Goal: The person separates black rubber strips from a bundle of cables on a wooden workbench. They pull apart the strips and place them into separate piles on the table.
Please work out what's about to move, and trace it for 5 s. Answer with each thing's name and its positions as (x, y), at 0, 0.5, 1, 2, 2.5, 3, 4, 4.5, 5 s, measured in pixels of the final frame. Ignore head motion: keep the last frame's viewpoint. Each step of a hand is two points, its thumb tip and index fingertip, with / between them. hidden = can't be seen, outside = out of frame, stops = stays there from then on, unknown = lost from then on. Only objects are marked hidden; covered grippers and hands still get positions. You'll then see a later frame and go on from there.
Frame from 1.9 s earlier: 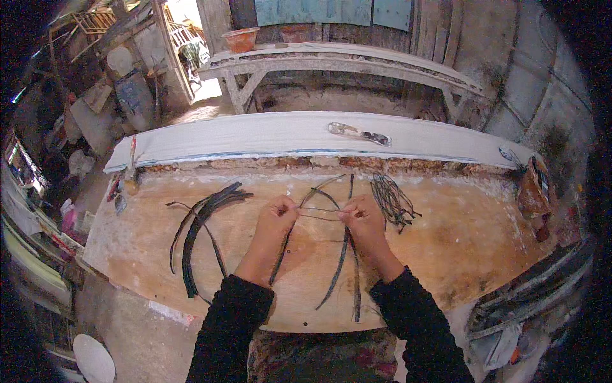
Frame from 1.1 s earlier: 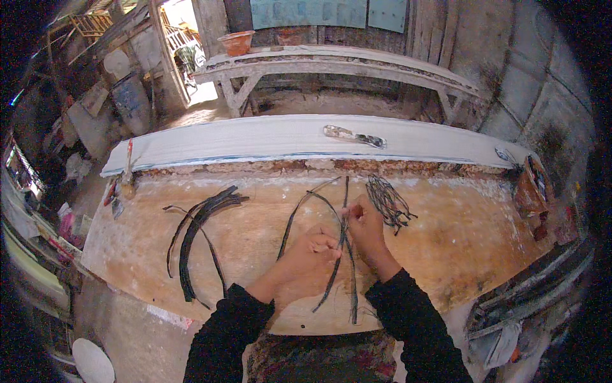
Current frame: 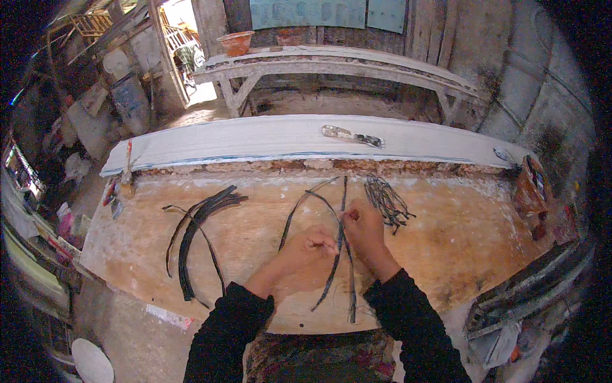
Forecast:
black rubber strip: (339, 234) (309, 215) (293, 229) (287, 229) (308, 218) (384, 199) hidden hidden hidden
black rubber strip: (288, 225) (288, 225) (288, 225) (288, 225) (288, 225) (295, 219) (314, 203) (329, 197) (320, 183)
left hand: (334, 251)/(333, 248) (289, 212)/(288, 213) (281, 206)/(280, 206) (271, 200)/(271, 204) (274, 204)/(271, 203) (290, 227)/(285, 224) (284, 207)/(283, 204) (289, 215)/(287, 212) (311, 223)/(313, 226)
right hand: (346, 218)/(348, 215) (331, 225)/(334, 224) (304, 252)/(308, 254) (305, 249)/(307, 245) (325, 233)/(326, 230) (388, 215)/(395, 204) (389, 195)/(384, 207) (416, 186)/(408, 177) (324, 226)/(325, 227)

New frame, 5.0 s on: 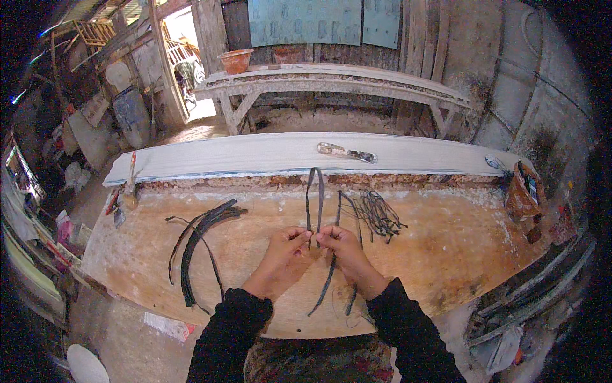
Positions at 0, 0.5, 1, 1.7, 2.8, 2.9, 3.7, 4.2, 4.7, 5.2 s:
black rubber strip: (315, 196) (313, 200) (307, 201) (298, 206) (306, 207) (319, 206) (327, 226) (323, 237) (324, 236) (331, 233)

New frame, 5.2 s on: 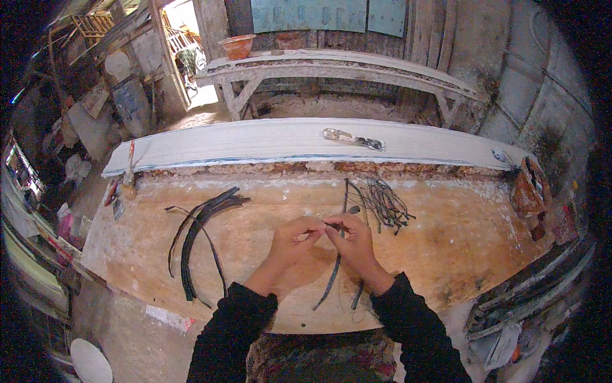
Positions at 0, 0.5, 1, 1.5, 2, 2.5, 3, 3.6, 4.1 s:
black rubber strip: (338, 224) (331, 227) (324, 229) (323, 229) (326, 228) (324, 233) (319, 231) (329, 218) (327, 226)
left hand: (319, 233)/(321, 226) (319, 231)/(319, 226) (321, 228)/(320, 221) (316, 224)/(318, 220) (321, 226)/(321, 220) (321, 227)/(320, 224) (307, 220)/(305, 219) (337, 251)/(329, 215) (318, 235)/(315, 215)
right hand: (328, 229)/(327, 221) (325, 231)/(328, 228) (327, 226)/(325, 225) (326, 226)/(322, 223) (328, 224)/(326, 223) (324, 228)/(321, 223) (322, 233)/(326, 233) (327, 223)/(330, 218) (341, 212)/(347, 211)

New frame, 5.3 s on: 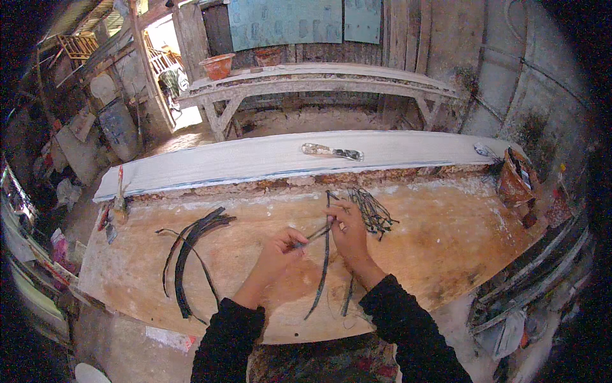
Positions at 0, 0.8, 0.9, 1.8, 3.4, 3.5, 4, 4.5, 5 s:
black rubber strip: (318, 235) (294, 245) (299, 243) (290, 234) (288, 248) (294, 243) (321, 243) (313, 231) (286, 247)
left hand: (306, 255)/(304, 241) (282, 234)/(272, 217) (289, 237)/(278, 218) (274, 227)/(270, 226) (275, 228)/(274, 231) (285, 232)/(284, 234) (315, 260)/(314, 260) (297, 240)/(294, 242) (278, 229)/(278, 231)
right hand: (330, 221)/(329, 212) (303, 266)/(304, 261) (305, 262)/(310, 256) (307, 247)/(308, 244) (302, 259)/(299, 255) (307, 258)/(305, 253) (323, 225)/(330, 223) (327, 223)/(328, 219) (296, 265)/(292, 262)

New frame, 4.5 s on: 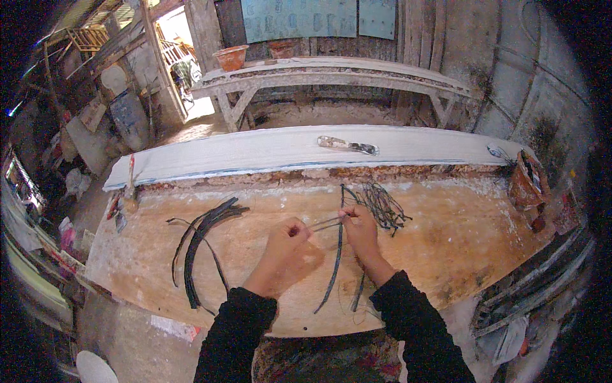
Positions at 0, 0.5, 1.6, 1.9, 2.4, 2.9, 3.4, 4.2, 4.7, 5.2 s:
black rubber strip: (326, 224) (299, 240) (332, 236) (299, 224) (307, 233) (338, 238) (303, 226) (327, 233) (332, 237) (292, 238)
left hand: (310, 233)/(307, 235) (291, 222)/(290, 223) (326, 251)/(321, 250) (282, 216)/(280, 217) (298, 224)/(296, 224) (335, 265)/(332, 261) (284, 218)/(282, 219) (318, 241)/(317, 238) (328, 256)/(325, 254) (287, 216)/(283, 218)
right hand: (340, 217)/(342, 213) (309, 258)/(305, 255) (339, 214)/(338, 207) (320, 235)/(317, 230) (315, 251)/(316, 247) (340, 220)/(342, 216) (319, 239)/(319, 236) (335, 221)/(341, 219) (339, 217)/(338, 214) (302, 263)/(298, 258)

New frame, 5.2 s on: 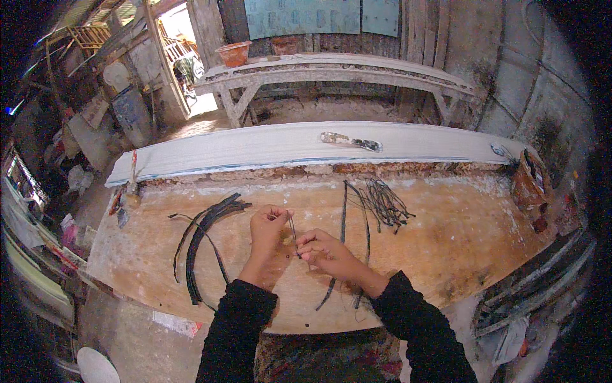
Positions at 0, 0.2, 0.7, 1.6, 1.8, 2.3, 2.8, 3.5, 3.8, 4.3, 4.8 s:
black rubber strip: (294, 234) (296, 236) (329, 235) (323, 215) (294, 226) (306, 232) (341, 234) (311, 213) (296, 226) (294, 230) (272, 216)
left hand: (288, 212)/(284, 214) (291, 215)/(287, 217) (323, 239)/(321, 239) (303, 222)/(301, 222) (283, 211)/(281, 212) (296, 217)/(294, 219) (335, 252)/(335, 250) (288, 211)/(289, 213) (279, 206)/(280, 211) (276, 207)/(276, 211) (253, 205)/(254, 207)
right hand: (303, 259)/(299, 254) (306, 260)/(304, 256) (336, 222)/(341, 220) (340, 215)/(342, 211) (310, 251)/(308, 246) (314, 252)/(315, 249) (344, 213)/(348, 210) (333, 220)/(338, 222) (310, 249)/(316, 247) (305, 251)/(314, 250) (306, 256)/(315, 255)

